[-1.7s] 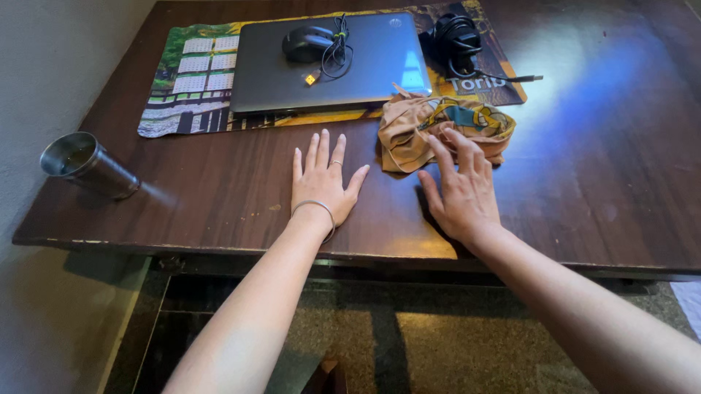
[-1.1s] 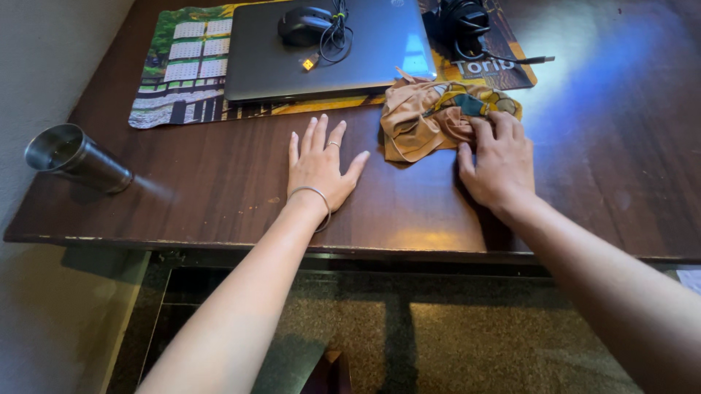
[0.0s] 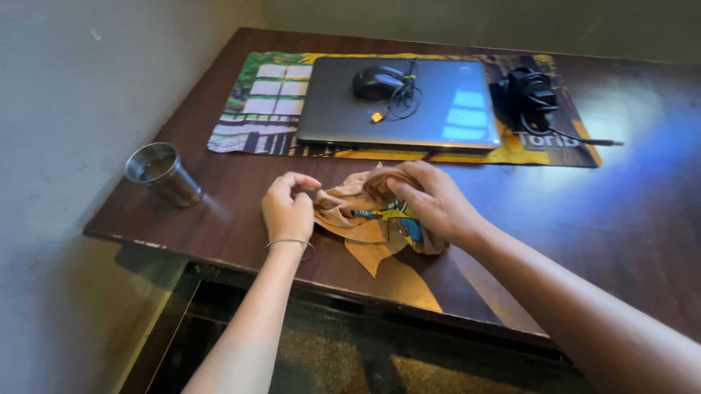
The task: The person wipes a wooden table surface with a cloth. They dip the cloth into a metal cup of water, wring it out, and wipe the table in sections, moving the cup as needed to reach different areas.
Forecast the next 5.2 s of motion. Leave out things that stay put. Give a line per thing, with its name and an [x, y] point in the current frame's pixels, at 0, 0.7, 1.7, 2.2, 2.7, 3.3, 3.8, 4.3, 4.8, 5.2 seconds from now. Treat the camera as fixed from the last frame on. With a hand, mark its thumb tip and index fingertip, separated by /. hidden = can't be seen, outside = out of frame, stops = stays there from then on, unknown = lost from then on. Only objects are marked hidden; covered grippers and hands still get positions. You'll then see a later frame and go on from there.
tan cloth with cartoon print: [378, 217] [342, 218] [350, 219] [381, 241] [389, 241] [385, 240] [387, 236] [384, 232] [382, 235] [364, 240]
steel cup: [164, 175] [179, 176] [296, 171] [329, 192] [335, 196] [336, 203] [336, 199] [329, 198] [327, 195] [285, 188]
left hand: [301, 195]/[316, 185] [226, 182]/[132, 170] [325, 185]/[292, 157] [361, 207]/[335, 160] [364, 211]/[341, 165] [367, 211]/[344, 165] [369, 206]/[344, 164] [360, 208]/[331, 161] [357, 204]/[330, 160] [317, 199]/[285, 159]
right hand: [392, 185]/[386, 176] [300, 160]/[296, 158] [300, 150]/[292, 137] [348, 188]/[335, 187] [348, 197]/[335, 193] [364, 192]/[345, 190] [363, 199]/[340, 197] [345, 186]/[329, 182] [347, 183]/[325, 180] [300, 178]/[281, 173]

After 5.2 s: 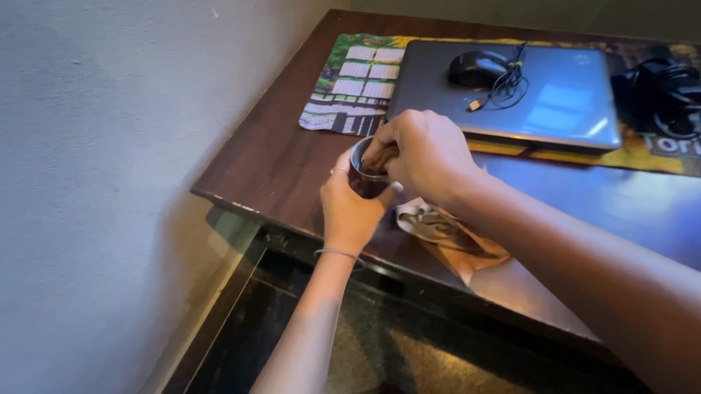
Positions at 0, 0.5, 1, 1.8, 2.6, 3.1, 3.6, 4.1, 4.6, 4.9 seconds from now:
tan cloth with cartoon print: [449, 235] [472, 231] [440, 236] [419, 227] [402, 218] [400, 220] [400, 224] [398, 224] [396, 227] [426, 227]
steel cup: [368, 173] [344, 182] hidden hidden [349, 178] stops
left hand: [399, 187]/[372, 144] [378, 192]/[342, 149] [396, 196]/[341, 124] [350, 161]/[354, 165] [329, 146]/[331, 144] [339, 152]/[345, 155] [334, 159]/[334, 170] [329, 148]/[329, 150] [334, 137]/[337, 131] [418, 151]/[410, 114]
right hand: [387, 164]/[368, 158] [356, 174]/[344, 166] [352, 157]/[353, 157] [373, 165]/[327, 133] [357, 146]/[357, 145] [358, 161]/[320, 117] [349, 159]/[348, 150] [342, 132]/[354, 152] [340, 123]/[348, 134] [419, 119]/[405, 113]

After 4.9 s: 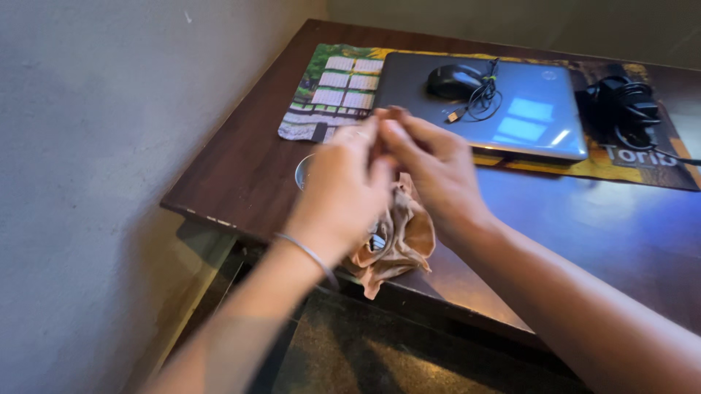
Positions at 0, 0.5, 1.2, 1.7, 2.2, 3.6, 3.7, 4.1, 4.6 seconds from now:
tan cloth with cartoon print: [394, 232] [436, 241] [600, 327] [603, 336] [596, 322] [612, 290] [599, 290] [654, 303] [654, 345]
left hand: [388, 158]/[381, 122] [581, 302]/[582, 221] [630, 366]/[671, 351] [469, 217]/[466, 190] [453, 220]/[448, 191] [464, 214]/[446, 187] [461, 211]/[446, 185] [456, 214]/[438, 189] [450, 215]/[438, 190]
right hand: [389, 127]/[375, 120] [698, 201]/[656, 194] [569, 219]/[580, 215] [568, 211]/[577, 214] [476, 264]/[469, 243] [479, 201]/[470, 191] [451, 221]/[438, 200] [535, 231]/[548, 229] [469, 258]/[484, 256]

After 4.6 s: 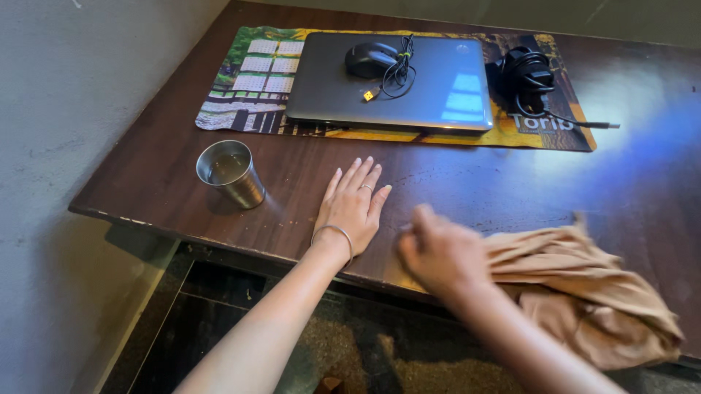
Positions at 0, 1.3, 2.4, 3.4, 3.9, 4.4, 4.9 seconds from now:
tan cloth with cartoon print: [570, 290] [636, 312] [536, 291] [479, 274] [466, 264] [485, 288] [499, 277]
left hand: [386, 190]/[376, 166] [380, 192]/[374, 167] [355, 176]/[350, 154] [331, 159]/[327, 147] [320, 154]/[325, 145] [346, 179]/[325, 154] [334, 182]/[328, 156]
right hand: [407, 230]/[422, 226] [549, 230]/[575, 227] [395, 195]/[383, 190] [427, 151]/[419, 144] [337, 228]/[332, 215] [445, 204]/[446, 191] [378, 269]/[368, 248]

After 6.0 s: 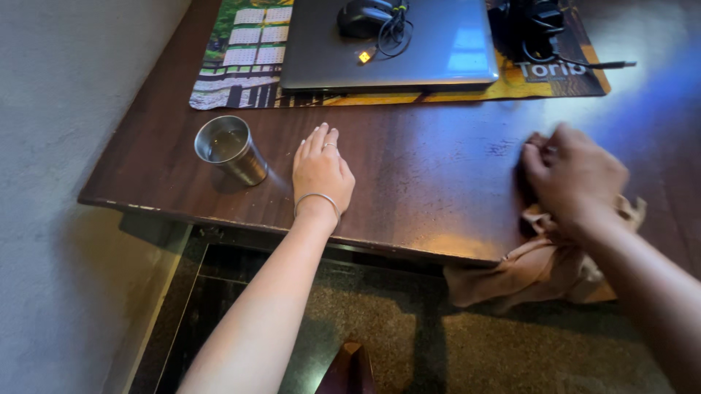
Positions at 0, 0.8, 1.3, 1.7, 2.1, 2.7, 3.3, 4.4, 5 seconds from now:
tan cloth with cartoon print: [548, 257] [532, 261] [564, 234] [592, 246] [598, 234] [585, 256] [624, 271] [589, 311] [516, 267]
left hand: [337, 156]/[332, 130] [336, 156]/[331, 132] [419, 132]/[399, 100] [431, 138]/[405, 110] [429, 139]/[407, 114] [427, 135]/[406, 115] [417, 162]/[392, 125] [412, 162]/[387, 129] [426, 137]/[390, 104]
right hand: [529, 146]/[545, 153] [543, 140]/[558, 146] [449, 152]/[454, 148] [638, 108]/[658, 124] [511, 115]/[520, 119] [611, 130]/[628, 143] [494, 208]/[496, 201] [694, 229]/[700, 239] [501, 151]/[491, 149]

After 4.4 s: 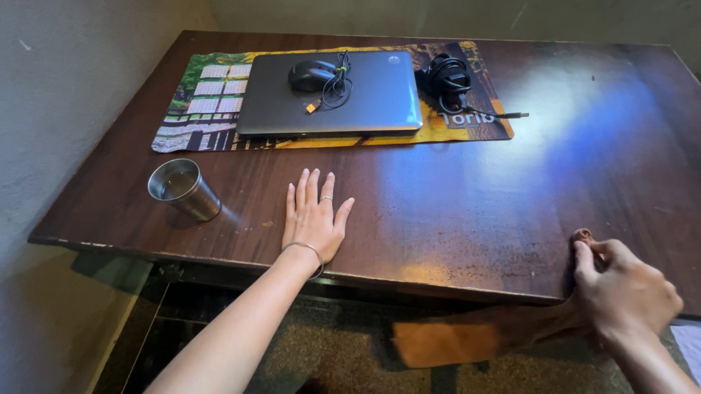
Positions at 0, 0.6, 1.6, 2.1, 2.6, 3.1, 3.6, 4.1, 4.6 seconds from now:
tan cloth with cartoon print: [520, 328] [447, 291] [506, 269] [536, 248] [535, 269] [528, 251] [525, 288] [504, 277] [502, 280]
left hand: [349, 201]/[327, 173] [359, 179]/[328, 151] [390, 181]/[363, 152] [392, 183]/[361, 154] [390, 182]/[362, 154] [387, 180]/[362, 154] [380, 178]/[363, 163] [350, 189]/[332, 168] [342, 193]/[314, 170]
right hand: [585, 246]/[593, 254] [425, 189]/[418, 187] [466, 160]/[473, 165] [436, 166]/[443, 169] [545, 147]/[557, 154] [400, 191]/[406, 191] [498, 211]/[509, 211] [414, 280]/[397, 255] [429, 294]/[405, 283]

